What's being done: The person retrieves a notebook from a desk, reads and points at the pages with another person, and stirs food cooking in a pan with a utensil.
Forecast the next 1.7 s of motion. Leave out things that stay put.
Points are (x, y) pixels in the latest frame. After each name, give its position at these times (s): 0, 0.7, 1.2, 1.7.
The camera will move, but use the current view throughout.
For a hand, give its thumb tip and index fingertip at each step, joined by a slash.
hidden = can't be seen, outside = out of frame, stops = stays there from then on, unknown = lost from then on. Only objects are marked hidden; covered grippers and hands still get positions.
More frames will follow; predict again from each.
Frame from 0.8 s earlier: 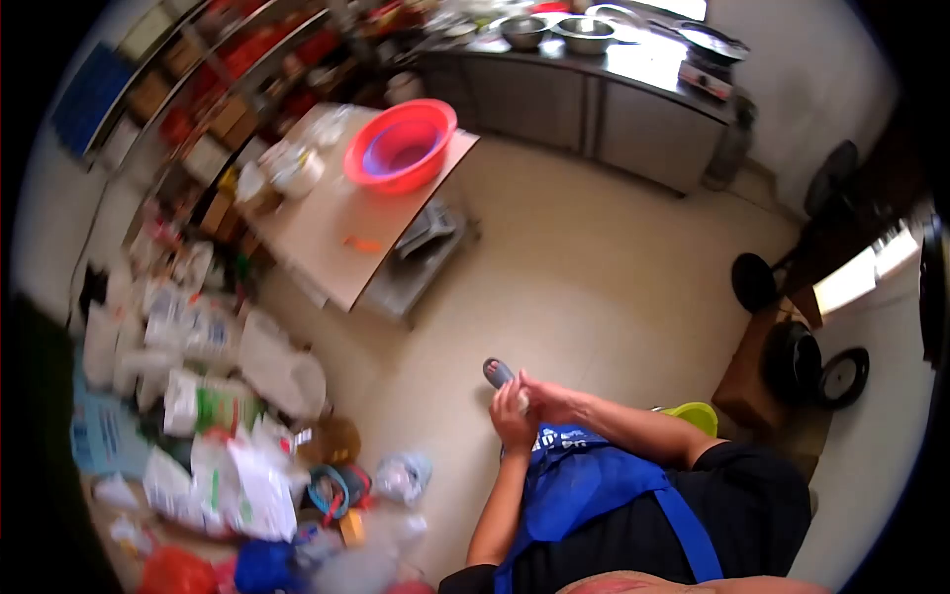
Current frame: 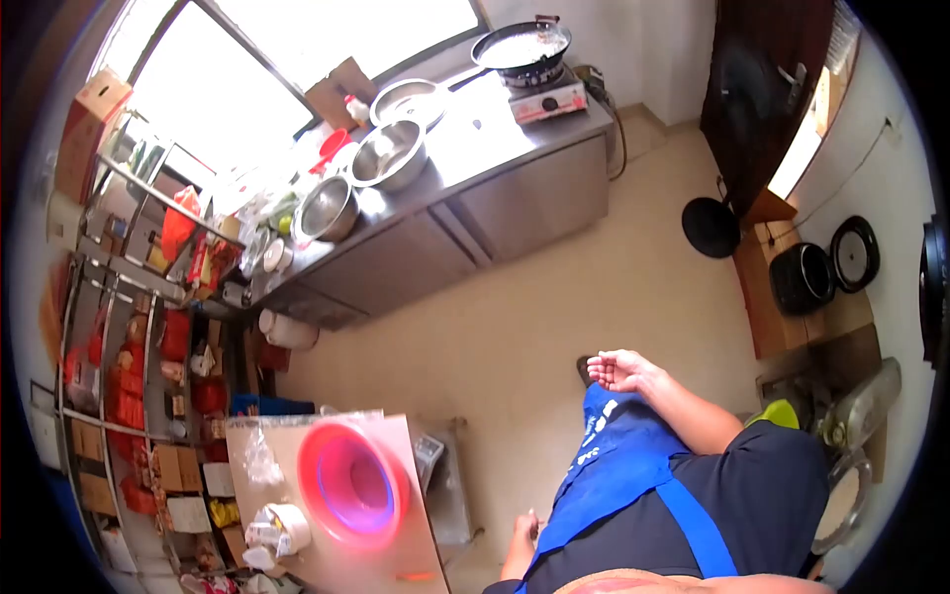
left hand: (538, 504)/(541, 520) (479, 377)/(482, 391) (420, 329)/(424, 334) (437, 335)/(440, 341)
right hand: (600, 351)/(590, 360) (563, 152)/(555, 160) (532, 62)/(541, 55) (559, 60)/(564, 54)

